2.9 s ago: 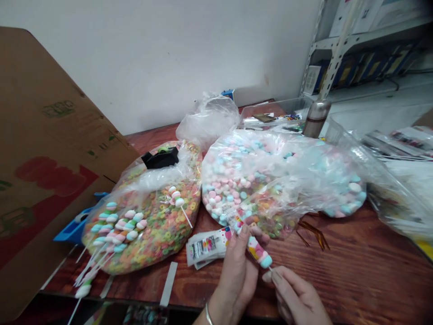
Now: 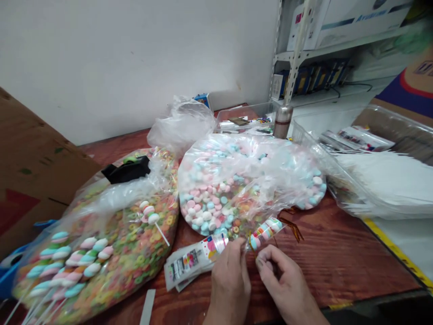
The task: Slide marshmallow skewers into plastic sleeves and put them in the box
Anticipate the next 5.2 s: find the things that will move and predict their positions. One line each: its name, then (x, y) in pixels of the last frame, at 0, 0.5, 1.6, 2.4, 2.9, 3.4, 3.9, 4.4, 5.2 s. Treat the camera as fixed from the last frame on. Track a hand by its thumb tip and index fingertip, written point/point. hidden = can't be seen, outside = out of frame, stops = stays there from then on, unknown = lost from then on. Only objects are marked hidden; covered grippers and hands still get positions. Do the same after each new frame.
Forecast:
pink and blue marshmallow skewer: (264, 234) (256, 230) (259, 229) (258, 268) outside hidden hidden hidden hidden
printed clear plastic sleeve: (262, 236) (255, 233) (258, 232) (260, 270) (201, 324) hidden hidden hidden hidden
printed clear plastic sleeve: (197, 257) (197, 257) (197, 257) (197, 257) (197, 257) (195, 263) (212, 246) (215, 252) (221, 264)
left hand: (243, 250)/(248, 240) (249, 247)/(252, 249) (249, 251)/(256, 241) (243, 280)/(262, 278) outside unknown
right hand: (259, 260)/(261, 273) (259, 254)/(258, 260) (252, 251)/(251, 257) (266, 279)/(272, 290) (210, 305)/(208, 315) (209, 250)/(211, 251) (237, 237)/(234, 232) (237, 254)/(240, 230) (238, 261)/(239, 268)

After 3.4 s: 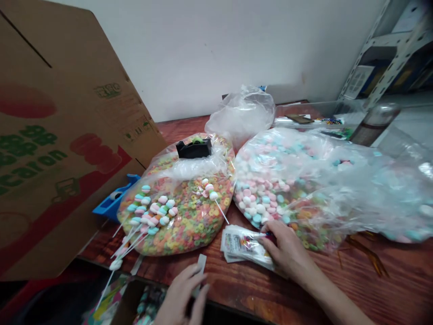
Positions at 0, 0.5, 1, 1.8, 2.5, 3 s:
printed clear plastic sleeve: (248, 243) (272, 235) (286, 241) (290, 255) (294, 256) (242, 270)
right hand: (262, 237)/(263, 238) (304, 235)/(297, 229) (313, 251)/(311, 229) (311, 259)/(307, 267) (314, 276)/(308, 259) unknown

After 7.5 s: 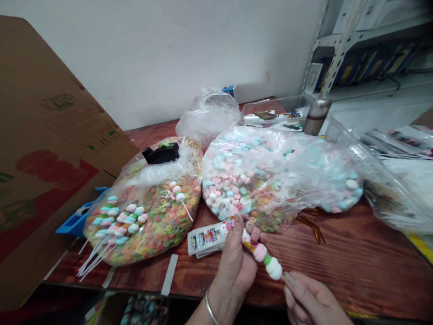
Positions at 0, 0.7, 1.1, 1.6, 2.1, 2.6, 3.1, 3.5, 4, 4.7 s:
white, green and pink marshmallow skewer: (261, 253) (262, 246) (255, 243) (255, 238) (255, 245) (250, 240) (252, 235) (250, 233) (253, 238) (252, 234)
printed clear plastic sleeve: (242, 233) (253, 232) (242, 232) (246, 229) (249, 236) (242, 231) (245, 226) (242, 224) (246, 228) (245, 223)
left hand: (241, 215)/(245, 218) (254, 223)/(263, 231) (235, 210)/(244, 210) (248, 219)/(257, 221) (241, 213)/(252, 217) (240, 212)/(246, 212) (245, 215)/(252, 220) (239, 215)/(249, 213) (244, 214)/(249, 216) (245, 215)/(252, 219)
right hand: (285, 273)/(290, 306) (278, 277)/(274, 280) (283, 277)/(277, 282) (277, 270)/(270, 272) (274, 274)/(269, 267) (277, 268)/(274, 284) (279, 257)/(271, 278) (280, 268)/(273, 263) (277, 263)/(279, 280) (275, 255)/(269, 273)

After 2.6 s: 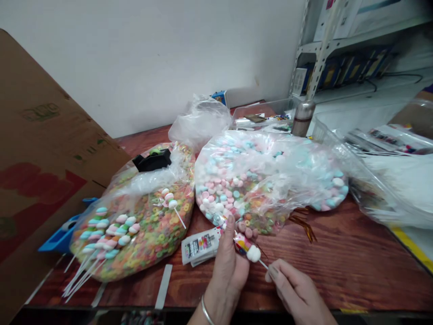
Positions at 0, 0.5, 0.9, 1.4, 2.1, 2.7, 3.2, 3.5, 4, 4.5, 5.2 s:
white, green and pink marshmallow skewer: (244, 245) (245, 240) (243, 237) (246, 243) (245, 238) (247, 234) (234, 226) (240, 219) (253, 231) (215, 221) (247, 230)
printed clear plastic sleeve: (235, 237) (238, 231) (235, 229) (238, 233) (237, 229) (246, 232) (238, 228) (242, 222) (254, 235) (216, 223) (245, 231)
left hand: (233, 217)/(239, 217) (237, 220)/(245, 225) (232, 220)/(242, 217) (236, 219)/(241, 221) (238, 220)/(245, 223) (252, 229)/(262, 233) (263, 237)/(272, 231) (257, 235)/(259, 229) (266, 259)/(271, 248) (232, 241)/(228, 235) (226, 245)/(234, 242)
right hand: (270, 271)/(269, 288) (273, 260)/(265, 282) (274, 271)/(267, 266) (270, 267)/(273, 284) (268, 258)/(263, 277) (268, 257)/(264, 260) (264, 248)/(258, 256) (265, 248)/(258, 256) (265, 248)/(254, 257) (291, 259)/(288, 265) (285, 246)/(283, 250)

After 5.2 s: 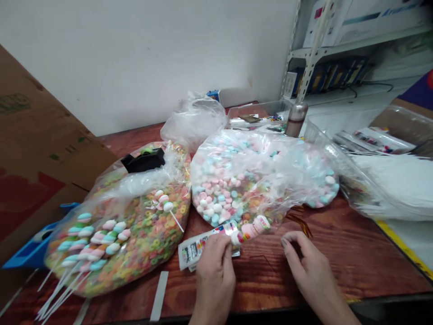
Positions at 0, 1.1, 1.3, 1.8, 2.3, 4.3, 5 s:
white, green and pink marshmallow skewer: (249, 231) (270, 227) (270, 227) (260, 213) (271, 216) hidden hidden
printed clear plastic sleeve: (247, 232) (268, 229) (268, 228) (259, 216) (269, 219) hidden hidden
gold twist tie: (268, 261) (253, 229) (255, 233) (257, 235) (261, 238) hidden hidden
left hand: (228, 247)/(236, 244) (252, 247)/(258, 232) (252, 246)/(259, 232) (261, 232)/(260, 234) (255, 236)/(261, 231) (186, 290)/(187, 270) (225, 271)/(216, 236)
right hand: (285, 244)/(283, 249) (262, 254)/(261, 262) (262, 253)/(260, 260) (264, 239)/(261, 233) (266, 242)/(265, 251) (221, 237)/(220, 235) (228, 232)/(230, 240)

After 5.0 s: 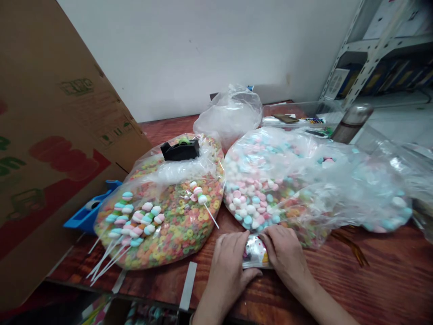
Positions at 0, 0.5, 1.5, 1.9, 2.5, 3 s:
printed clear plastic sleeve: (252, 248) (252, 248) (252, 248) (252, 248) (269, 243) (305, 235)
left hand: (258, 275)/(251, 236) (253, 268)/(249, 234) (289, 274)/(291, 281) (285, 245)/(298, 235) (309, 271)/(316, 262) (300, 230)/(296, 226)
right hand: (263, 234)/(264, 243) (279, 237)/(271, 231) (284, 238)/(278, 236) (306, 231)/(298, 224) (300, 239)/(290, 229) (316, 240)/(310, 240)

